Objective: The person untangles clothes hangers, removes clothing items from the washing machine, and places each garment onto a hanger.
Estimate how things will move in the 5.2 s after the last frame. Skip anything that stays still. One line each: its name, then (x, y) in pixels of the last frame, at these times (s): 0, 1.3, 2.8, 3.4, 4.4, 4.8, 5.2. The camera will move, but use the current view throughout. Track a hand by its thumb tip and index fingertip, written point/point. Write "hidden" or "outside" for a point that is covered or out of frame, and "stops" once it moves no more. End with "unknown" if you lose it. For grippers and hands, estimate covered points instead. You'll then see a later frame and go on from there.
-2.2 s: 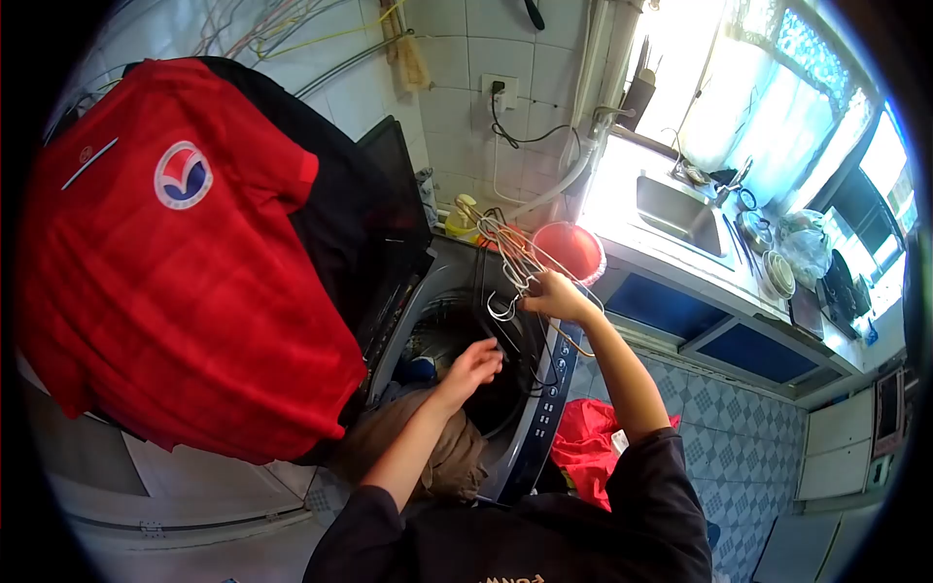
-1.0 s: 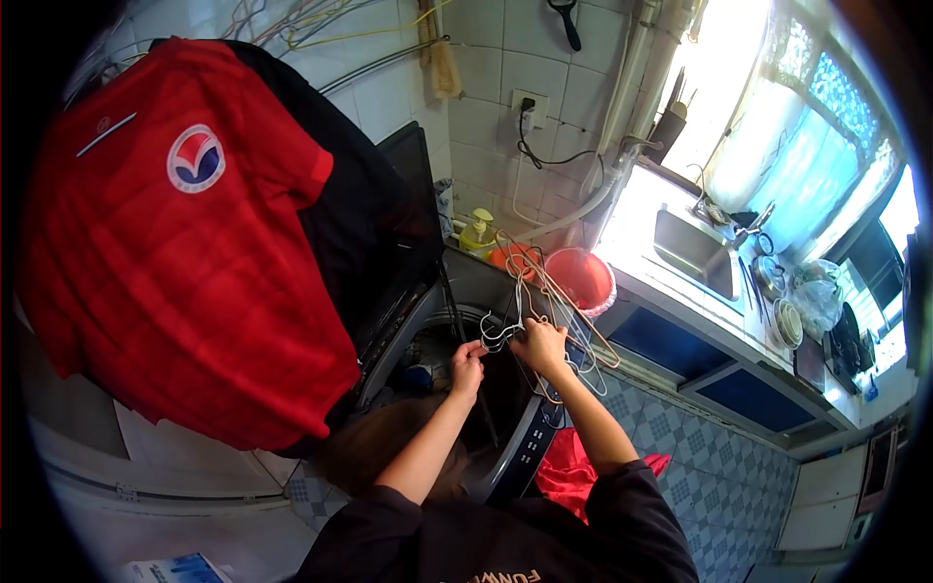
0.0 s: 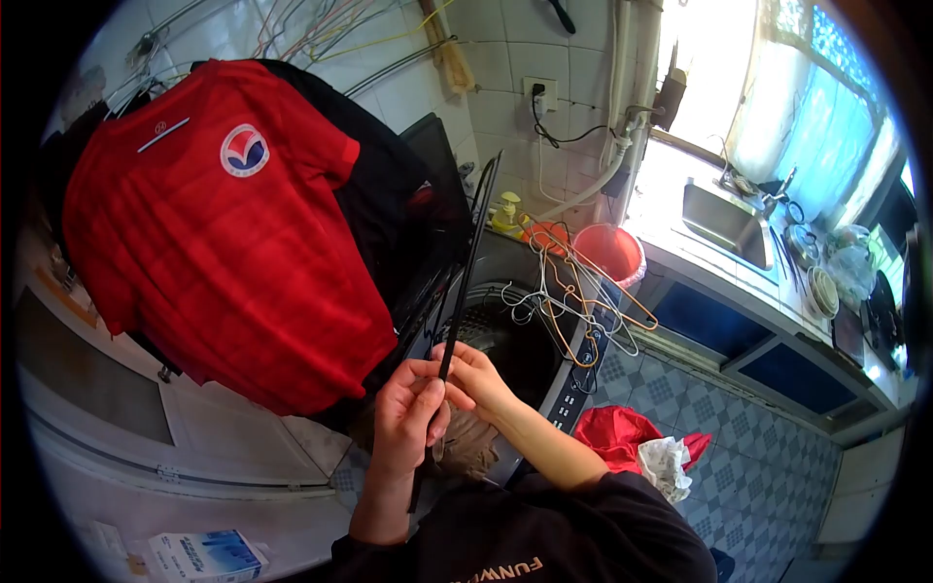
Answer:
black wire hanger: (456, 321) (544, 239) (590, 344) (589, 343) (600, 354) (610, 359) (608, 364)
black wire hanger: (452, 321) (481, 286) (477, 313) (512, 307) (513, 312) (514, 321) (512, 326)
left hand: (436, 382)/(446, 370) (482, 271)/(485, 276) (486, 339)/(481, 341) (528, 326)/(524, 317) (525, 341)/(531, 338) (527, 339)/(529, 348) (527, 350)/(526, 359)
right hand: (443, 348)/(435, 355) (595, 223)/(576, 219) (629, 344)/(606, 342) (626, 345)/(604, 342) (638, 353)/(617, 348) (651, 365)/(631, 358) (649, 366)/(628, 360)

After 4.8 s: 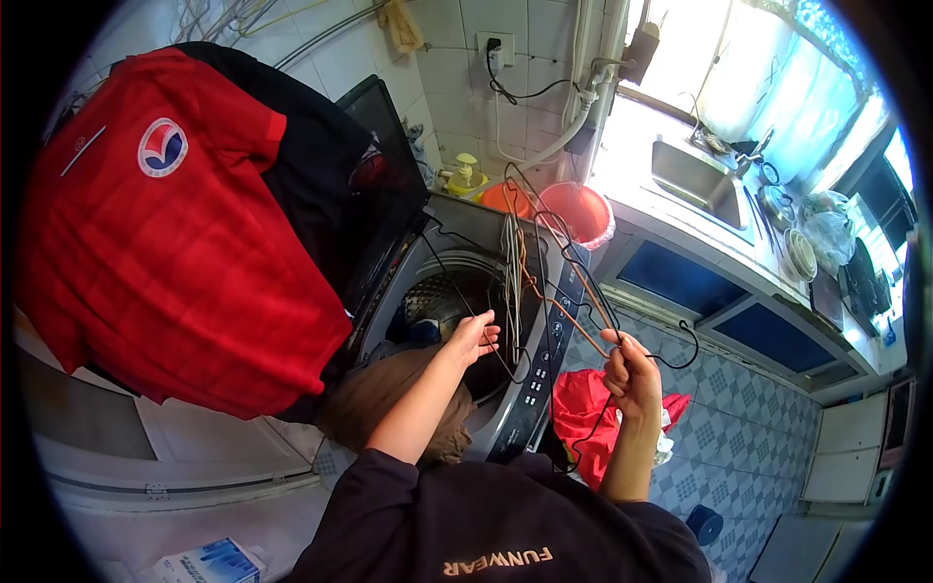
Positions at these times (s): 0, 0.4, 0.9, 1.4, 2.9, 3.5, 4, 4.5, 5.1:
black wire hanger: (583, 334) (581, 340) (550, 367) (488, 427) hidden hidden outside outside outside
brown garment: (394, 404) (394, 404) (413, 411) (398, 428) outside (110, 549) outside outside outside
left hand: (491, 311)/(494, 320) (492, 323)/(491, 332) (400, 365)/(395, 359) (385, 370)/(383, 372) (348, 555)/(343, 561) (310, 514)/(305, 493) (216, 545)/(221, 546) outside outside
right hand: (629, 339)/(606, 332) (626, 341)/(603, 335) (599, 370)/(573, 365) (529, 436)/(503, 429) unknown

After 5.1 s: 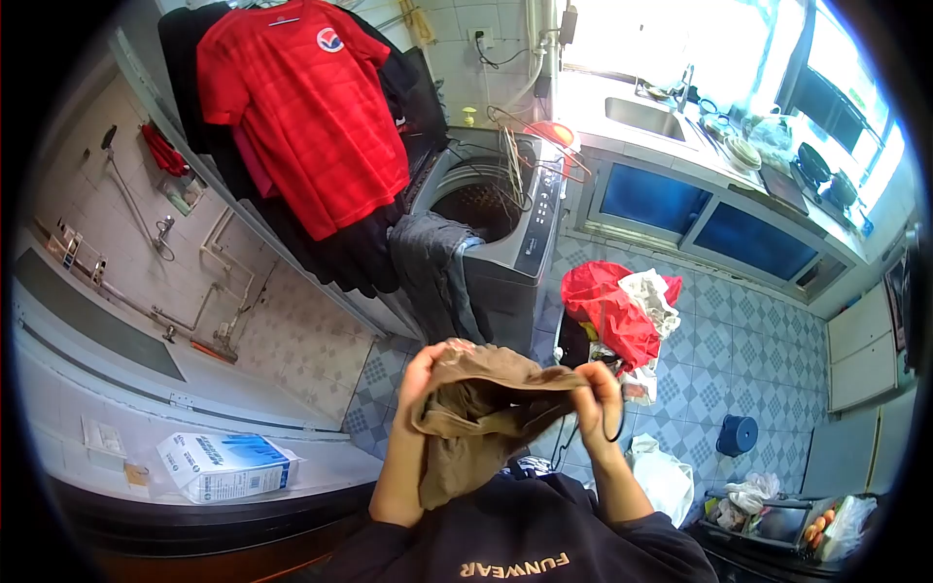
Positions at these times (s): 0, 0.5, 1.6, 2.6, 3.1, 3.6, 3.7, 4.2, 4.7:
black wire hanger: (588, 394) (471, 387) (479, 384) (477, 416) (457, 403) (441, 397) (422, 420) (349, 319) (280, 325)
brown garment: (484, 415) (456, 425) (446, 432) (408, 363) (383, 385) (347, 405) (341, 413) (344, 399) (323, 389)
left hand: (443, 348)/(469, 348) (456, 425)/(455, 406) (413, 431)/(420, 417) (394, 341)/(405, 320) (432, 392)/(435, 372) (347, 354)/(322, 350) (340, 362)/(315, 356) (253, 338)/(243, 333) (202, 354)/(205, 346)
right hand: (568, 384)/(569, 383) (441, 385)/(445, 399) (456, 413)/(467, 420) (502, 444)/(489, 428) (473, 403)/(462, 401) (576, 375)/(554, 359) (556, 369)/(539, 358) (488, 396)/(474, 388) (510, 302)/(495, 298)

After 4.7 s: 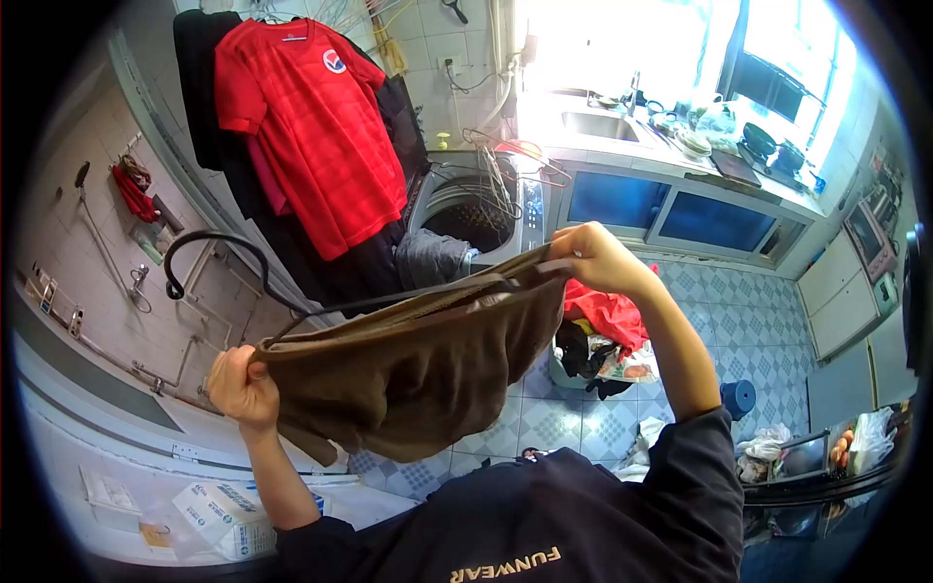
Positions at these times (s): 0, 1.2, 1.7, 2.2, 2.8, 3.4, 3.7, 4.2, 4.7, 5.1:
black wire hanger: (357, 310) (409, 203) (447, 118) (400, 150) (340, 335) (328, 446) (325, 452) (214, 508) (219, 510) (209, 510)
brown garment: (413, 372) (450, 315) (477, 293) (465, 304) (408, 388) (439, 421) (419, 453) (312, 461) (311, 496) (295, 477)
left hand: (261, 353)/(255, 351) (272, 268)/(272, 278) (280, 239)/(289, 241) (285, 240)/(267, 245) (275, 383)/(273, 385) (318, 487)/(306, 485) (241, 538)/(220, 538) (249, 538)/(214, 518) (276, 528)/(241, 518) (272, 522)/(244, 515)
right hand: (565, 267)/(550, 267) (539, 183)/(577, 186) (602, 116)/(615, 127) (547, 149)/(569, 161) (455, 316)/(461, 294) (326, 417)/(346, 419) (309, 442)/(332, 441) (188, 508)/(201, 495) (215, 498)/(197, 482) (414, 407)/(416, 408)

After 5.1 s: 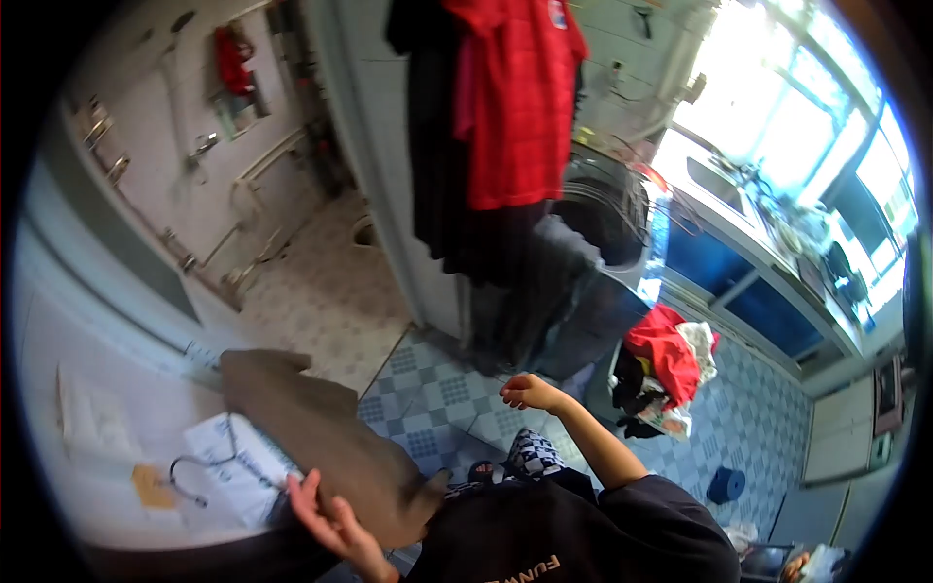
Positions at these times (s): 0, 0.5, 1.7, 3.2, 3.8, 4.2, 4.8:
black wire hanger: hidden (609, 202) (609, 202) (661, 163) (651, 170) (651, 172) (671, 182)
dark gray jeans: (542, 284) (554, 264) (590, 246) (581, 232) stops
left hand: (336, 500)/(290, 480) (420, 412)/(384, 423) (597, 236)/(577, 226) (628, 216)/(616, 242) (633, 212)/(625, 223) (628, 212)/(628, 215) (640, 219)/(630, 215)
right hand: (504, 395)/(502, 395) (597, 240)/(599, 244) (602, 273)/(604, 279) (674, 201)/(667, 191) (652, 198)/(646, 193) (656, 216)/(655, 204) (682, 190)/(672, 195)

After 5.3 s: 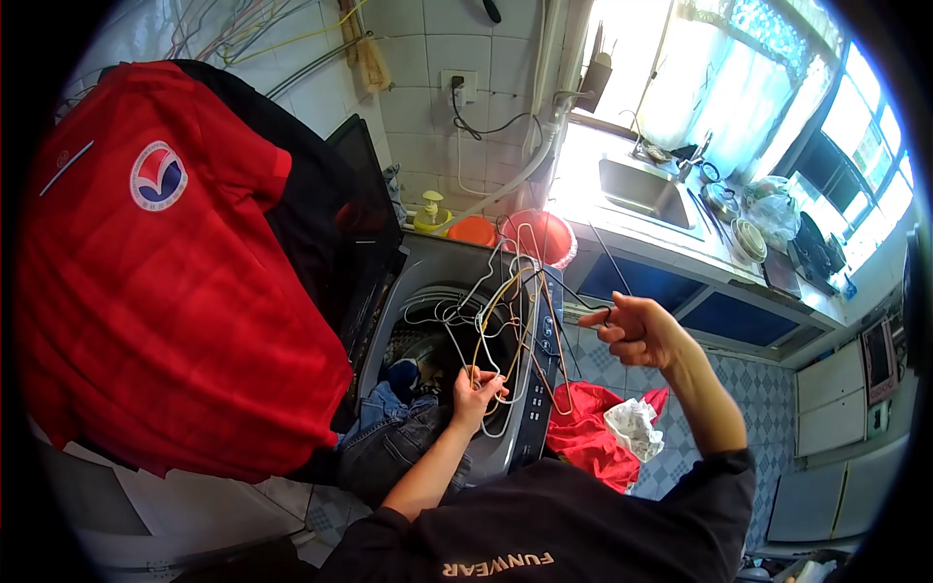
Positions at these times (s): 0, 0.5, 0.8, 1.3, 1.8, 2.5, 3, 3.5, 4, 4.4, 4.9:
bunch of colored wire hangers: (503, 322) (491, 316) (492, 295) (502, 299) (498, 313) stops
black wire hanger: (586, 290) (560, 274) (583, 253) (637, 281) (596, 333) (431, 467) outside outside hidden outside hidden
dark gray jeans: (394, 455) (394, 455) (394, 455) (394, 455) (418, 465) (344, 577) outside outside outside outside outside
left hand: (498, 378)/(482, 376) (484, 361)/(469, 365) (507, 326)/(497, 345) (525, 346)/(516, 366) (452, 426)/(424, 401) outside/(281, 574) outside outside outside outside unknown
right hand: (615, 290)/(586, 322) (621, 308)/(593, 344) (666, 340)/(617, 350) (643, 389)/(617, 345) (588, 387)/(607, 336) (439, 514)/(456, 492) outside outside unknown

